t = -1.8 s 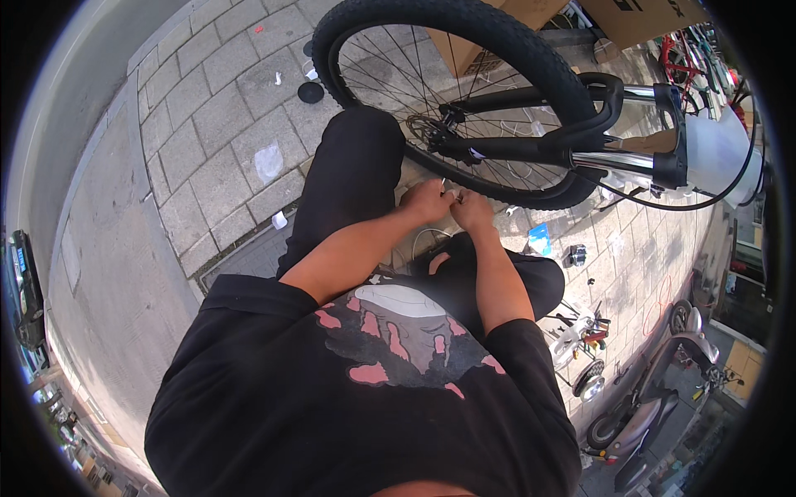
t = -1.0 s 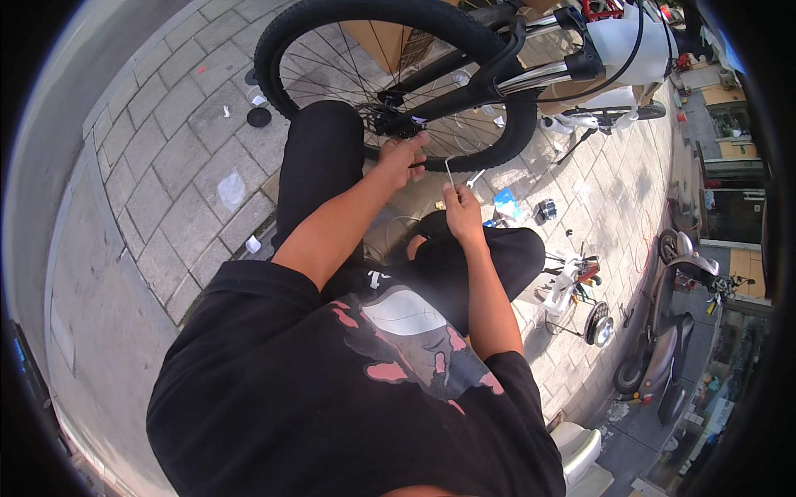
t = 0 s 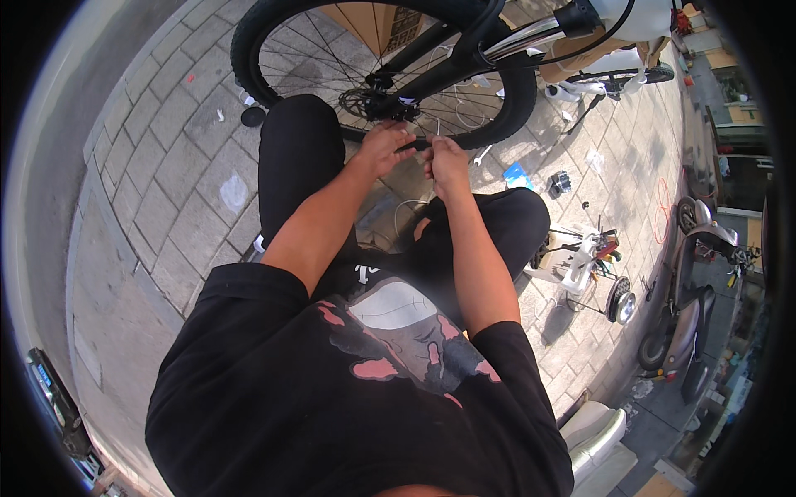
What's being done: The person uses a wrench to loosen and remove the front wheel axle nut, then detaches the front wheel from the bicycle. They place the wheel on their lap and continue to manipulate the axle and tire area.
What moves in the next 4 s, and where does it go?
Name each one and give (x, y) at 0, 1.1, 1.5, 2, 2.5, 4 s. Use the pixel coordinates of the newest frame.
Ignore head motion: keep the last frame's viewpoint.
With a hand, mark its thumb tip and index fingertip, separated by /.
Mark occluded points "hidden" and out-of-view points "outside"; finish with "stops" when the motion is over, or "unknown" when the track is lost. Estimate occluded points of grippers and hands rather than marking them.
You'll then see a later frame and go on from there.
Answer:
silver L-shaped hex key: (438, 137) (420, 148) (416, 139) (412, 133) (427, 126) (415, 134)
left hand: (405, 133)/(404, 121) (420, 153)/(425, 159) (414, 155)/(417, 157) (394, 86)/(386, 74) outside outside
right hand: (436, 137)/(428, 137) (426, 129)/(418, 132) (420, 131)/(416, 128) (421, 124)/(420, 122) (428, 117)/(421, 124) (421, 124)/(414, 125)

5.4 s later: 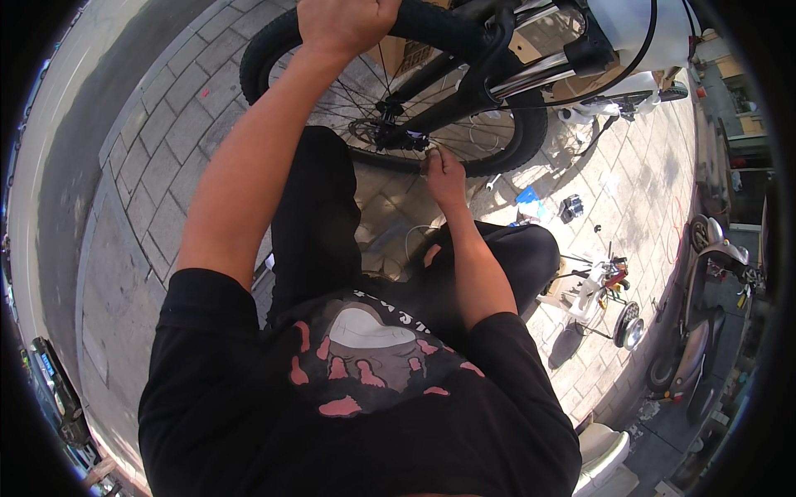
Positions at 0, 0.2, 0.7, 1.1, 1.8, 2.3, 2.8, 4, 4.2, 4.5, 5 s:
silver L-shaped hex key: (429, 159) (451, 156) (430, 165) (423, 161) (450, 163) (429, 164) (431, 154) (425, 164) (421, 163) (429, 157) (431, 159)

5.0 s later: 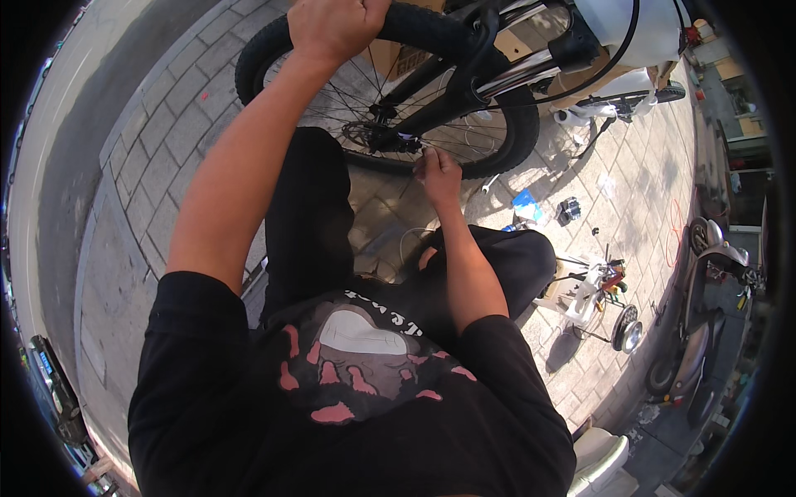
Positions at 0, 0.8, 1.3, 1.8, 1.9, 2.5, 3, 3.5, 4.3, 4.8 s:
silver L-shaped hex key: (427, 162) (428, 172) (420, 168) (422, 166) (424, 164) (433, 167) (438, 181) (422, 165) (425, 181) (422, 166)

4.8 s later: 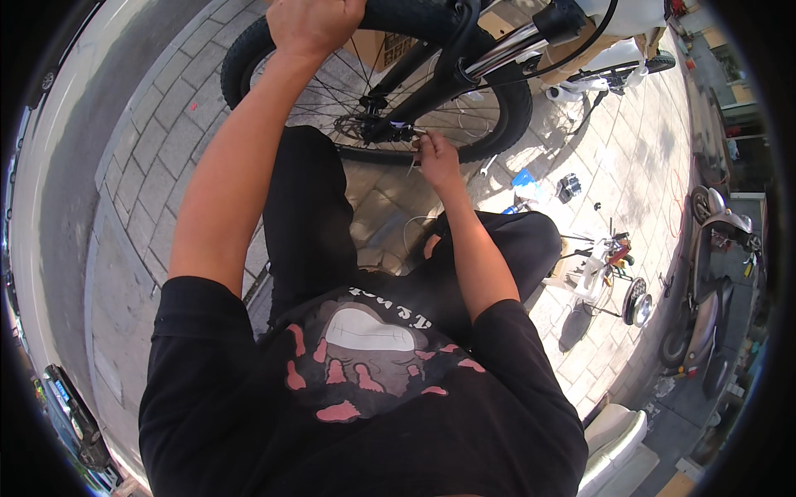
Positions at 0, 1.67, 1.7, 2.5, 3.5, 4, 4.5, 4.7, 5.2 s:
silver L-shaped hex key: (415, 154) (414, 149) (416, 148) (439, 148) (419, 143) (409, 151) (442, 153) (434, 147) (415, 156)
right hand: (424, 138)/(419, 133) (423, 137)/(420, 132) (423, 137)/(421, 130) (427, 131)/(422, 138) (422, 137)/(422, 130) (416, 144)/(410, 146) (433, 138)/(430, 148) (428, 136)/(424, 147) (420, 145)/(419, 151)

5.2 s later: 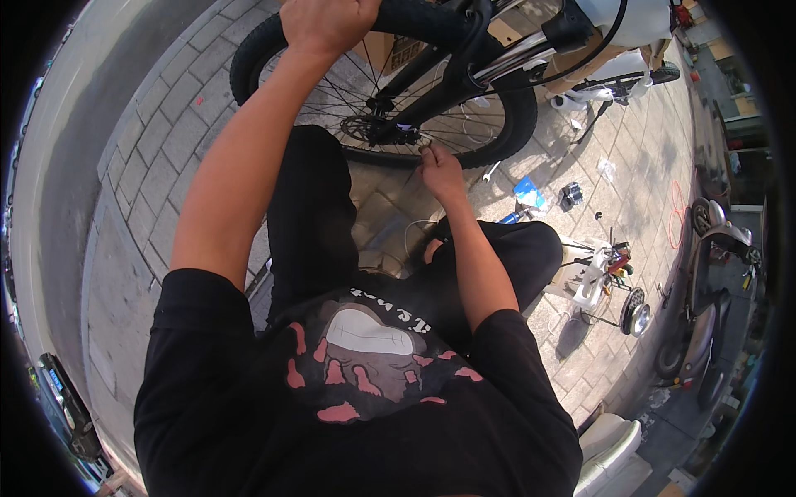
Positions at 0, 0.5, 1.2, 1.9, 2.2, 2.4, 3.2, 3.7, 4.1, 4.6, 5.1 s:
silver L-shaped hex key: (420, 159) (426, 150) (418, 157) (407, 165) (401, 164) (404, 166) (408, 158) (410, 154) (406, 158) (430, 160) (425, 156)
right hand: (426, 149)/(424, 155) (426, 144)/(426, 146) (425, 145)/(420, 155) (412, 155)/(412, 160) (410, 154)/(409, 159) (412, 154)/(411, 160) (410, 153)/(411, 153) (412, 150)/(416, 150) (411, 152)/(410, 156) (422, 150)/(421, 153) (420, 149)/(421, 153)

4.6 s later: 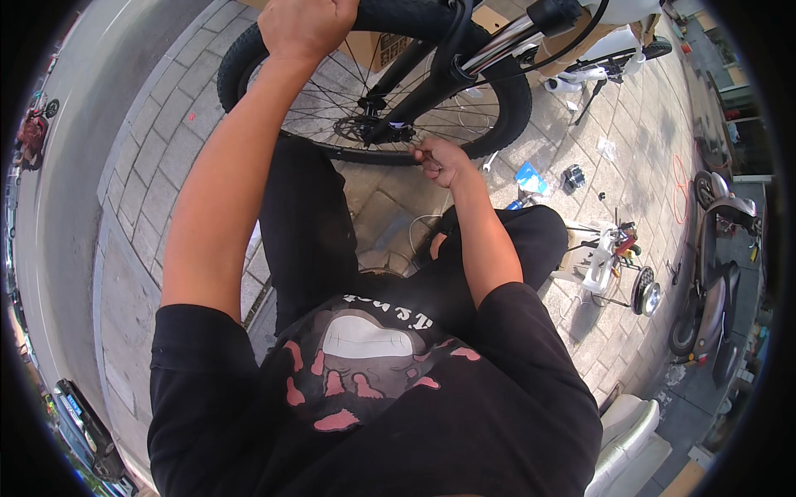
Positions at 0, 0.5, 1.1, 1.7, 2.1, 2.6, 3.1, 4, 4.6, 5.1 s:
silver L-shaped hex key: (427, 154) (422, 151) (398, 176) (396, 168) (399, 165) (417, 157) (407, 177) (403, 163) (435, 152) (403, 173)
right hand: (418, 145)/(416, 148) (415, 144)/(416, 148) (403, 157)/(401, 165) (403, 152)/(399, 155) (403, 153)/(399, 156) (414, 142)/(412, 146) (410, 152)/(406, 161) (404, 152)/(401, 152) (426, 143)/(422, 148) (405, 155)/(401, 162)

